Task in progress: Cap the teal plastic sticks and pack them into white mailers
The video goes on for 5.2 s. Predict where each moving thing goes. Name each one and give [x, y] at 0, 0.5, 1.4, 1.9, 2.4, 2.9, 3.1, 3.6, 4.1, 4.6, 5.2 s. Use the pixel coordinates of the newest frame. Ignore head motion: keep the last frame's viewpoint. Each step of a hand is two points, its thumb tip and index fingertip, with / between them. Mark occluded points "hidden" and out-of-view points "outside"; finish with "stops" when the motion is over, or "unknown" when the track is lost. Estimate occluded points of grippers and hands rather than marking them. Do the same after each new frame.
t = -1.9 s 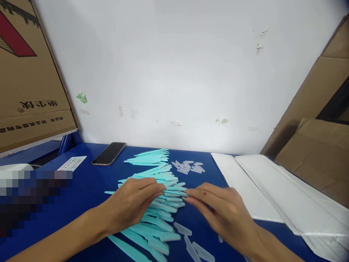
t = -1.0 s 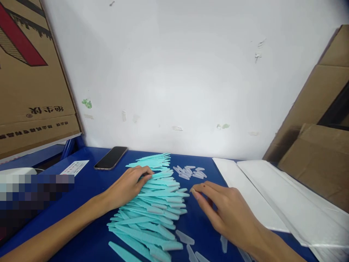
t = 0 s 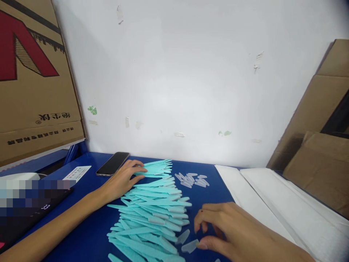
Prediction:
teal plastic stick: [148, 175] [150, 175] [160, 181] [165, 188] [166, 189] [167, 193] [167, 194] [168, 195] [168, 193] [171, 204] hidden
translucent plastic cap: [190, 246] [191, 248] [200, 228] [213, 231] [209, 217] [197, 197] [200, 198] [196, 196] [194, 195] [190, 207] hidden
left hand: [146, 176]/[148, 173] [146, 174]/[144, 177] [152, 182]/[157, 182] [156, 191]/[163, 189] [157, 192]/[164, 190] [158, 196]/[166, 192] [159, 195]/[165, 194] [159, 195]/[165, 194] [158, 194]/[165, 193] [164, 206]/[179, 201] [158, 193]/[162, 194]
right hand: [201, 245]/[198, 238] [197, 245]/[195, 248] [211, 225]/[209, 236] [216, 209]/[208, 215] [208, 210]/[209, 219] [201, 199]/[194, 193] [203, 196]/[199, 197] [202, 197]/[198, 198] [200, 195]/[200, 199] [198, 212]/[194, 215] [199, 215]/[197, 200]

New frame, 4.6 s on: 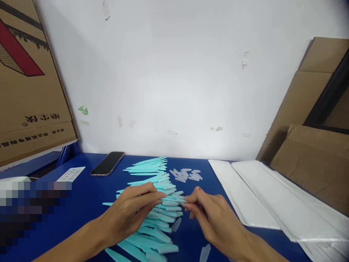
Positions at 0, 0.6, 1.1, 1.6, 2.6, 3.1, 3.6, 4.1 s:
teal plastic stick: hidden hidden [147, 174] [148, 174] [159, 176] [160, 176] [160, 179] [163, 181]
translucent plastic cap: [205, 253] [205, 253] [198, 251] [196, 215] [192, 185] [191, 184] [191, 179] [191, 183]
left hand: [157, 200]/[170, 195] [152, 189]/[155, 189] [140, 172]/[143, 171] [138, 173]/[138, 176] [144, 179]/[148, 177] stops
right hand: [189, 203]/[185, 207] [189, 206]/[188, 193] [199, 257]/[200, 253] [194, 226]/[192, 225] [192, 189]/[187, 184] [194, 188]/[188, 182] [199, 181]/[188, 178] [196, 186]/[188, 182]

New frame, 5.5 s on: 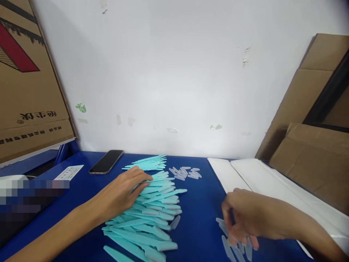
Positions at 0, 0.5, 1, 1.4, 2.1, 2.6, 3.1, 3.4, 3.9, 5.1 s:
teal plastic stick: hidden hidden hidden [144, 171] [145, 170] [150, 170] [157, 178] [160, 183] [161, 182] [165, 195]
translucent plastic cap: hidden [206, 222] [197, 213] [194, 212] [188, 209] [188, 193] [188, 185] [187, 188] [188, 185] [182, 198]
left hand: [147, 184]/[153, 182] [142, 172]/[144, 174] [135, 171]/[135, 170] [136, 169]/[136, 170] [136, 167]/[136, 168] [139, 171]/[145, 168] [145, 182]/[153, 179] [147, 186]/[155, 183] [147, 185]/[155, 182] [150, 198]/[165, 196]
right hand: [234, 238]/[238, 240] [221, 225]/[216, 225] [209, 215]/[207, 219] [197, 217]/[197, 213] [191, 209]/[191, 211] [196, 196]/[192, 199] [196, 191]/[183, 179] [192, 193]/[182, 181] [194, 189]/[184, 181] [196, 201]/[177, 187]

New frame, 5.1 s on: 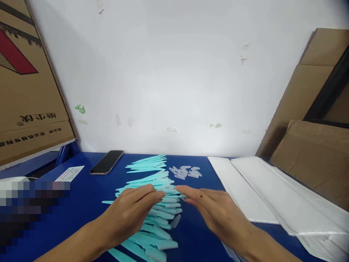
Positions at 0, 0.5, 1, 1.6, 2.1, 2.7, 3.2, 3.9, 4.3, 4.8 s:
teal plastic stick: [143, 171] hidden hidden [149, 171] [146, 172] [159, 171] [163, 178] [163, 179] [165, 183] [162, 193]
translucent plastic cap: hidden [210, 202] [209, 201] [207, 197] [198, 181] [194, 175] [190, 179] [188, 179] [191, 180] [182, 197]
left hand: [150, 198]/[165, 195] [145, 186]/[150, 187] [141, 173]/[147, 171] [138, 171]/[138, 173] [136, 169]/[135, 172] [143, 170]/[148, 174] [147, 175]/[148, 180] [147, 178]/[150, 183] [146, 180]/[150, 186] [148, 182]/[153, 189]
right hand: [195, 200]/[176, 186] [202, 186]/[203, 189] [213, 199]/[207, 197] [209, 192]/[208, 198] [203, 181]/[195, 178] [197, 177]/[198, 180] [196, 181]/[194, 184] [197, 182]/[192, 181] [196, 184]/[191, 182] [196, 199]/[184, 201]

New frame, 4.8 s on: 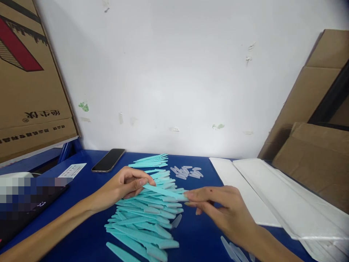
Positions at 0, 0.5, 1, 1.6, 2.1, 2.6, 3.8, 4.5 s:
translucent plastic cap: [184, 196] [182, 204] [182, 197] hidden hidden hidden hidden hidden
teal plastic stick: hidden [148, 172] [148, 172] [148, 172] [148, 172] [146, 170] [165, 175] [168, 177]
translucent plastic cap: [211, 209] [211, 209] [211, 209] [211, 209] [205, 208] [194, 199] [194, 176] [194, 179]
left hand: [150, 180]/[155, 188] [152, 185]/[155, 194] [157, 196]/[158, 198] [148, 192]/[142, 199] [138, 167]/[138, 170] [135, 169]/[134, 173] [149, 172]/[151, 172] [153, 177]/[153, 177]
right hand: [198, 200]/[186, 201] [200, 207]/[186, 205] [195, 201]/[187, 200] [205, 194]/[206, 199] [208, 202]/[208, 209] [199, 200]/[197, 202] [199, 179]/[195, 178] [194, 180]/[192, 178]

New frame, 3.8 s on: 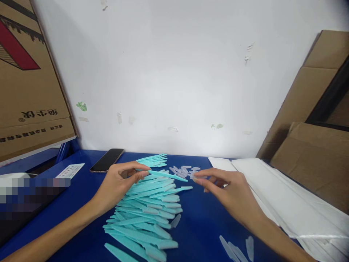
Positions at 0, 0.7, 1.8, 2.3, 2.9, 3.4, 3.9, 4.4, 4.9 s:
teal plastic stick: [164, 175] [167, 177] [166, 190] [160, 199] hidden hidden hidden hidden hidden
translucent plastic cap: [194, 176] [193, 179] [187, 190] [177, 200] hidden hidden hidden hidden hidden
translucent plastic cap: [226, 247] [226, 247] [226, 247] [226, 247] [226, 247] [230, 252] [211, 255] [206, 259] [189, 216]
left hand: [148, 172]/[150, 172] [152, 177]/[152, 177] [157, 190]/[161, 192] [158, 202]/[162, 204] [146, 176]/[147, 180] [138, 169]/[142, 168] [137, 169]/[137, 170] [137, 165]/[137, 166] [139, 164]/[141, 163]
right hand: [198, 179]/[194, 178] [194, 179]/[191, 178] [190, 191]/[194, 197] [181, 201]/[181, 202] [210, 208]/[217, 211] [229, 244]/[222, 243] [244, 256]/[234, 251] [210, 261]/[200, 239] [190, 218]/[193, 219]

